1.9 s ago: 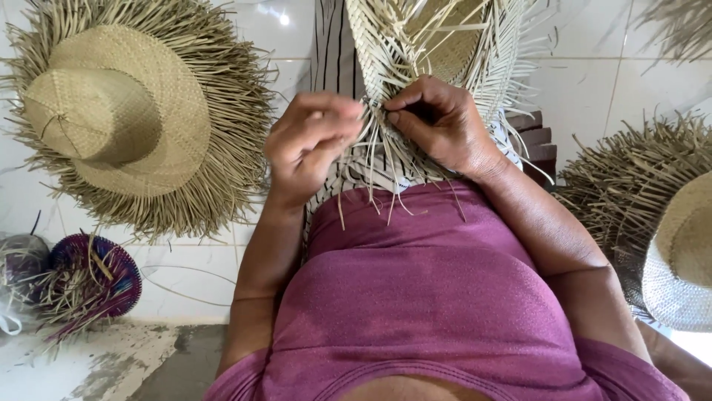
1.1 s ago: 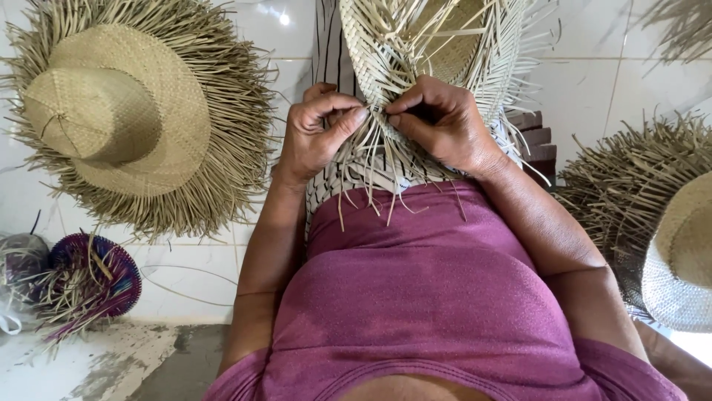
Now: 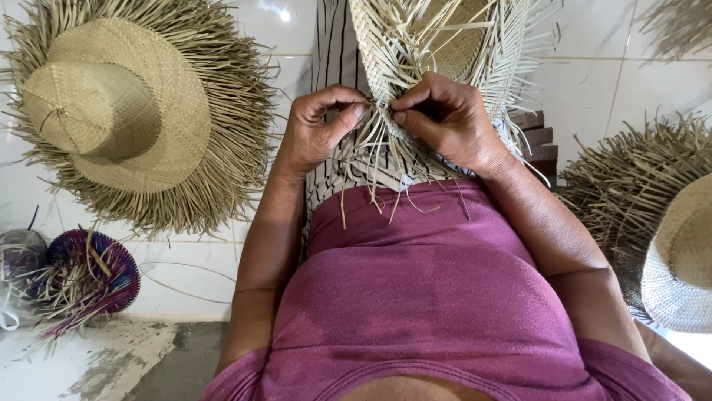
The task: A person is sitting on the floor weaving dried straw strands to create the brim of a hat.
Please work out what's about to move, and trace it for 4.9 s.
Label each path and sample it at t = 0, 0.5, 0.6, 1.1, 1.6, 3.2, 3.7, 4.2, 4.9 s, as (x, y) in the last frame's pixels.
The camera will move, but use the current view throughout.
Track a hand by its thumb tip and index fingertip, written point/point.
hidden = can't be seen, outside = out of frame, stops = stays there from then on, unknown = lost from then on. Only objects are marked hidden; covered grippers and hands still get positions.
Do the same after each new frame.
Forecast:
unfinished woven straw hat: (438, 45) (437, 46) (436, 47) (435, 47) (434, 49) (435, 13) (430, 19) (431, 27) (424, 48)
left hand: (364, 117)/(366, 110) (376, 118)/(374, 113) (378, 117)/(372, 119) (375, 120)/(371, 111) (384, 108)/(356, 77) unknown
right hand: (398, 122)/(400, 112) (397, 121)/(399, 116) (396, 121)/(396, 117) (395, 126)/(397, 118) (398, 125)/(393, 117) (425, 139)/(390, 124) (421, 131)/(390, 117) (412, 143)/(391, 123) (432, 133)/(412, 119)

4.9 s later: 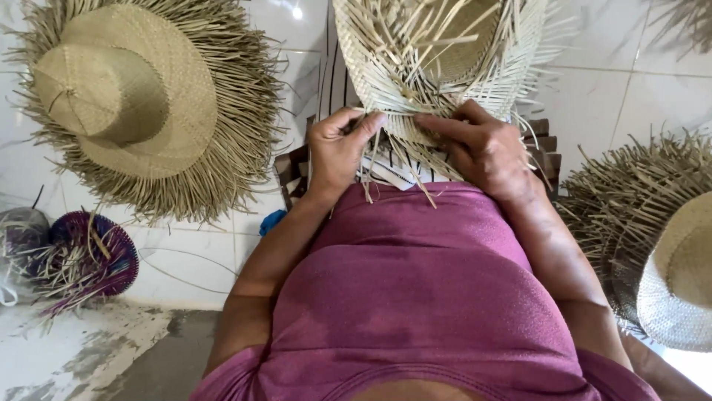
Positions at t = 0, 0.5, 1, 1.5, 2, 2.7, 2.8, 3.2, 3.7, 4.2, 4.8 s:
unfinished woven straw hat: (437, 50) (439, 45) (435, 43) (432, 54) (443, 51) (440, 56) (441, 56) (447, 53) (456, 50) (460, 46) (455, 53)
thin metal weaving needle: hidden (555, 103) hidden hidden hidden hidden hidden hidden hidden hidden (390, 116)
left hand: (386, 114)/(377, 126) (373, 108)/(368, 101) (350, 92)/(351, 99) (350, 89)/(356, 88) (353, 106)/(356, 84) (367, 106)/(369, 94) (370, 105)/(372, 96) (371, 115)/(374, 81) (382, 120)/(390, 93) (374, 105)/(386, 95) (350, 166)/(356, 167)
right hand: (440, 135)/(421, 121) (544, 118)/(555, 85) (440, 83)/(426, 66) (474, 96)/(456, 69) (400, 122)/(388, 116) (398, 129)/(390, 116) (400, 127)/(394, 116) (409, 125)/(399, 111) (407, 124)/(406, 117) (407, 122)/(409, 116) (403, 126)/(405, 118)

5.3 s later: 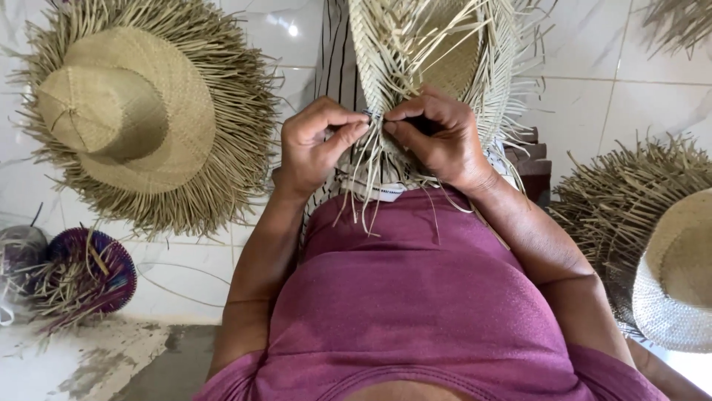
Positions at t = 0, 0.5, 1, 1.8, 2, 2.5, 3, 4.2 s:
unfinished woven straw hat: (432, 53) (428, 57) (429, 62) (426, 61) (427, 64) (424, 67) (420, 66) (413, 63)
left hand: (365, 125)/(365, 120) (363, 119)/(361, 113) (365, 122)/(357, 112) (350, 133)/(351, 149) (368, 113)/(370, 124) (363, 115)/(365, 117) (353, 114)/(354, 106) (363, 119)/(360, 120)
right hand: (385, 130)/(387, 121) (386, 133)/(387, 124) (387, 133)/(388, 125) (410, 133)/(384, 120) (420, 142)/(389, 127) (462, 162)/(441, 153) (398, 144)/(386, 137) (394, 137)/(386, 128)

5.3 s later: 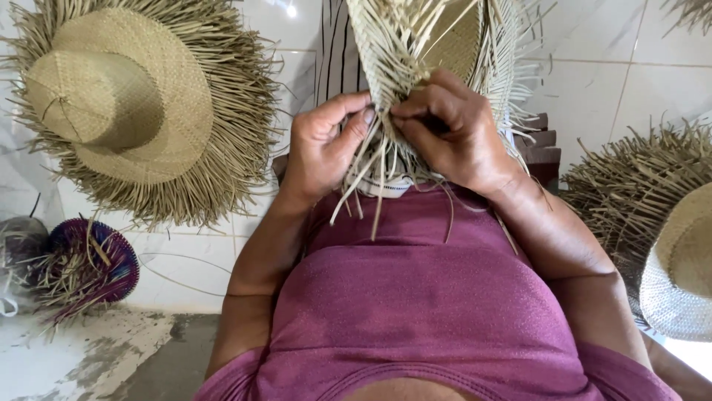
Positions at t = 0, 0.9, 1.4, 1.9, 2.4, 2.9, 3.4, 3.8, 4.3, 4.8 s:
unfinished woven straw hat: (432, 45) (442, 44) (436, 44) (436, 43) (434, 45) (432, 51) (437, 49) (436, 56) stops
left hand: (372, 121)/(379, 96) (364, 129)/(362, 133) (365, 113)/(361, 108) (363, 112)/(364, 104) (373, 114)/(367, 95) (318, 99)/(304, 81) (381, 115)/(377, 115) (381, 117)/(379, 120) (364, 108)/(367, 105) (373, 106)/(368, 102)
right hand: (398, 124)/(400, 119) (403, 115)/(408, 115) (399, 118)/(405, 115) (399, 121)/(404, 115) (395, 124)/(400, 120) (421, 134)/(390, 118) (447, 140)/(413, 125) (476, 158)/(449, 141) (468, 157)/(443, 136) (462, 154)/(433, 141)

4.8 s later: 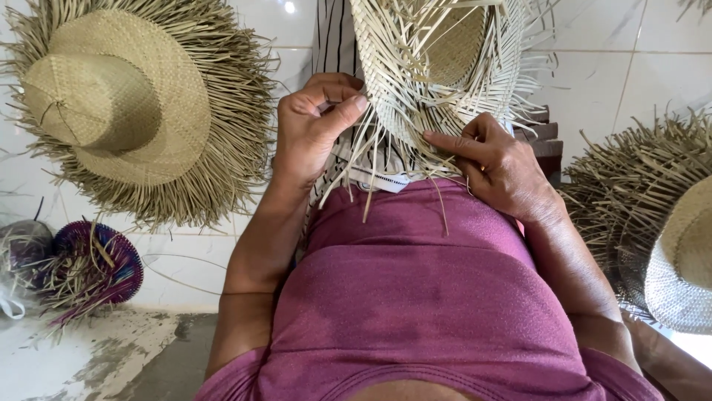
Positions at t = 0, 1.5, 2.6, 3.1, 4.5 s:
unfinished woven straw hat: (435, 56) (439, 55) (435, 51) (436, 55) (434, 40)
right hand: (461, 152)/(431, 138) (474, 148)/(452, 127) (400, 127)/(391, 114) (400, 128)/(390, 114) (396, 120)/(390, 111)

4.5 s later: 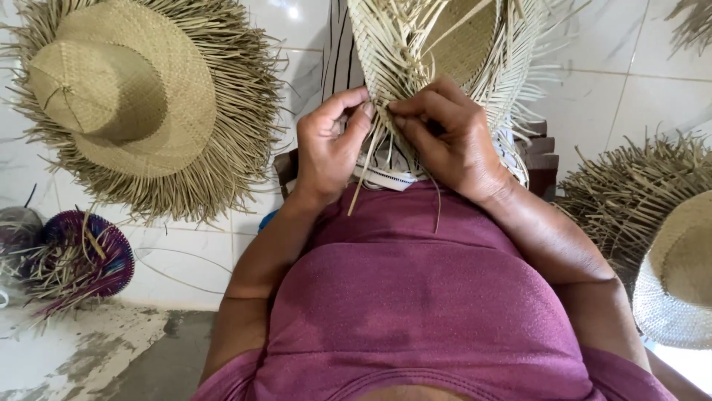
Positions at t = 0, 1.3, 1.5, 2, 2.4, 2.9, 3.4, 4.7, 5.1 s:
unfinished woven straw hat: (443, 47) (451, 46) (450, 45) (449, 38) (452, 20) (449, 16) (453, 17) (448, 9) (423, 47)
left hand: (371, 113)/(373, 93) (375, 105)/(381, 106) (367, 119)/(370, 122) (366, 107)/(363, 104) (379, 107)/(371, 102) (379, 117)/(369, 103) (381, 121)/(369, 107) (380, 114)/(381, 140) (360, 113)/(362, 126)
right hand: (402, 123)/(397, 113) (398, 116)/(404, 113) (398, 115)/(403, 111) (397, 114)/(401, 107) (395, 120)/(396, 108) (398, 129)/(396, 121) (399, 134)/(397, 125) (412, 132)/(384, 116) (459, 161)/(436, 142)

